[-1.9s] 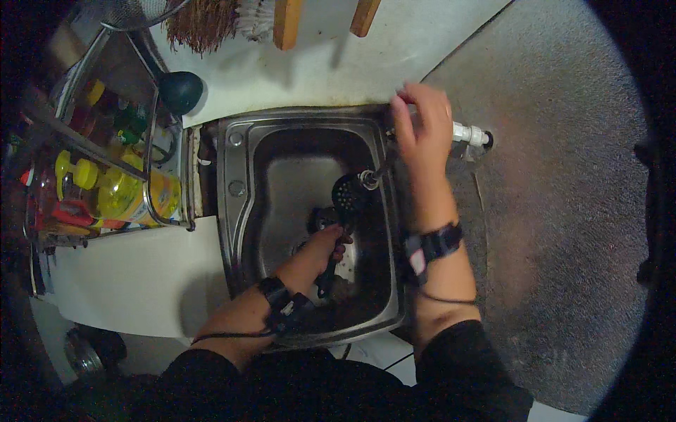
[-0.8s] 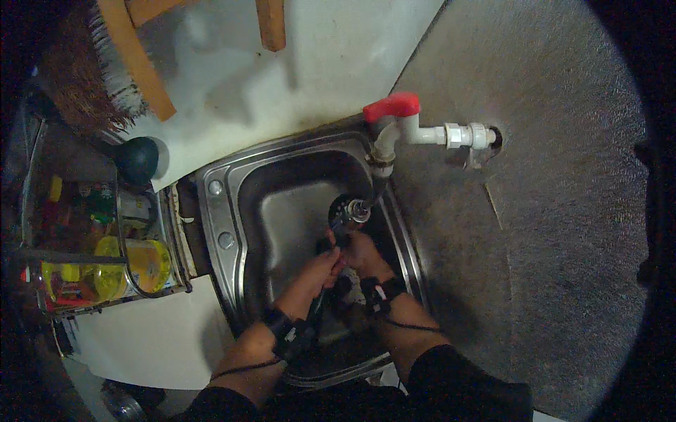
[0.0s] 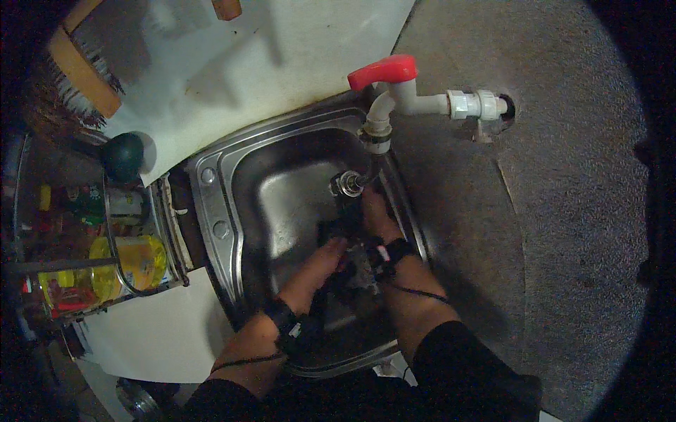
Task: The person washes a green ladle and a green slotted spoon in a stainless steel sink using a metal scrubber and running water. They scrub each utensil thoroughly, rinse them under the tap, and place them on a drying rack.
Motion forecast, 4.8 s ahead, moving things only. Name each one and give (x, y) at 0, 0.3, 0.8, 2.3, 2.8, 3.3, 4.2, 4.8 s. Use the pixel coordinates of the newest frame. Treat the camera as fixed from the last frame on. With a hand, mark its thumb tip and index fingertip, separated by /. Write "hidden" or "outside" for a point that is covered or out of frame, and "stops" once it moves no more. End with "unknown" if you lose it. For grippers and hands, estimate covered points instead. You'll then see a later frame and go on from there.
green slotted spoon: (346, 224) (345, 212) (348, 195) (353, 223) (344, 194) (324, 195) (351, 241) (333, 258)
left hand: (346, 237)/(351, 244) (343, 213)/(343, 216) (339, 169)/(339, 165) (341, 202)/(339, 196) (344, 194)/(346, 194) (325, 186)/(333, 190) (352, 250)/(356, 262) (339, 261)/(344, 269)
right hand: (359, 185)/(352, 184) (355, 195)/(356, 188) (354, 200)/(348, 195) (360, 227)/(348, 239) (352, 212)/(354, 213) (373, 241)/(375, 238) (359, 230)/(362, 224) (365, 79)/(375, 58)

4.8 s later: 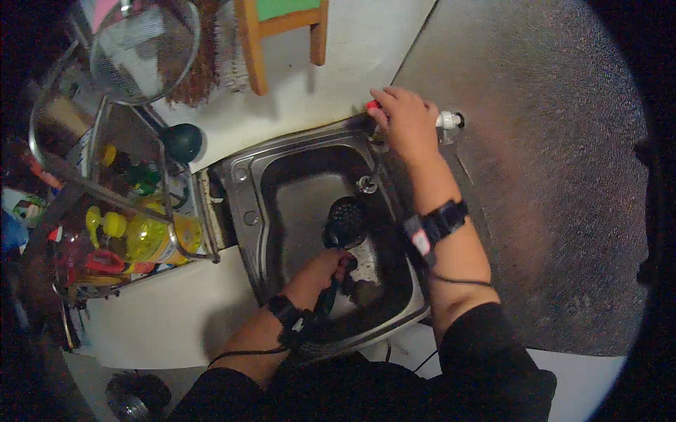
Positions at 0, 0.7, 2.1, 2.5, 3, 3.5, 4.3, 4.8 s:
green slotted spoon: (340, 248) (322, 217) (303, 259) (308, 280) (264, 252) (245, 247) (207, 209) (174, 147)
left hand: (345, 251)/(350, 257) (319, 240)/(326, 249) (284, 242)/(286, 223) (262, 234)/(259, 214) (203, 239)/(193, 219) (138, 211)/(147, 197) (158, 196)/(156, 208) (146, 234)/(156, 232)
right hand: (374, 106)/(380, 93) (345, 193)/(347, 195) (280, 248)/(271, 233) (268, 241)/(264, 233) (184, 167)/(184, 158) (158, 182)/(159, 181) (178, 220)/(176, 201) (134, 150)/(142, 143)

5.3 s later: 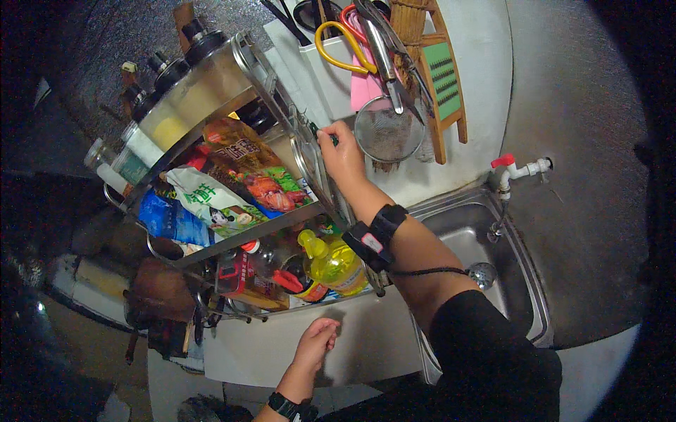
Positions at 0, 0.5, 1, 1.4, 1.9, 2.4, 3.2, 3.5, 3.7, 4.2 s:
green slotted spoon: (320, 141) (325, 132) (323, 136) (347, 184) stops
green spatula: hidden hidden hidden hidden hidden (459, 315) (465, 309) (486, 307) (488, 297) (436, 277)
steel wool scrubber: hidden hidden hidden hidden (481, 305) (478, 311) (471, 306) (471, 306) (471, 306) (465, 308)
left hand: (334, 325)/(338, 325) (329, 330)/(333, 330) (331, 329)/(335, 330) (387, 314)/(394, 307) (468, 334)/(478, 319) (421, 289)/(419, 283) (431, 300)/(431, 297) (462, 315)/(463, 321) (474, 315)/(476, 325) (438, 300)/(441, 303)
right hand: (321, 135)/(326, 135) (315, 119)/(321, 119) (314, 130)/(319, 126) (381, 189)/(378, 188) (449, 266)/(451, 261) (484, 308)/(486, 304) (459, 324)/(461, 325) (474, 320)/(475, 325) (475, 320)/(471, 324) (467, 317)/(470, 300)

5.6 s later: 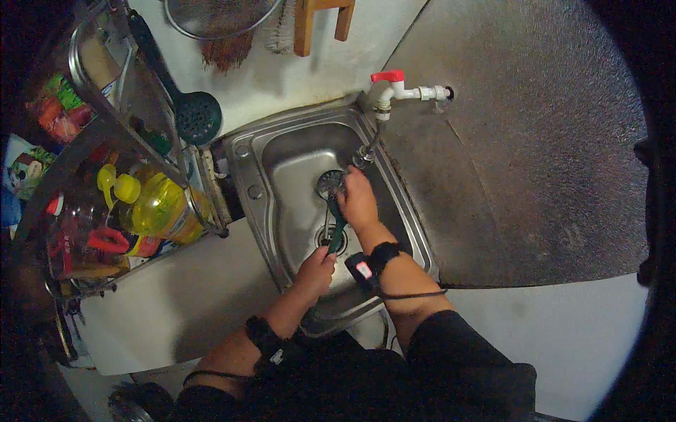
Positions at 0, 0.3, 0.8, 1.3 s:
steel wool scrubber: (342, 188) (341, 191) (340, 191) (324, 206)
left hand: (334, 255)/(333, 255) (329, 257)/(329, 257) (322, 261)/(321, 258) (317, 258)/(315, 255)
right hand: (337, 191)/(344, 177) (342, 198)/(343, 181) (343, 199)/(342, 183) (330, 215)/(327, 200)

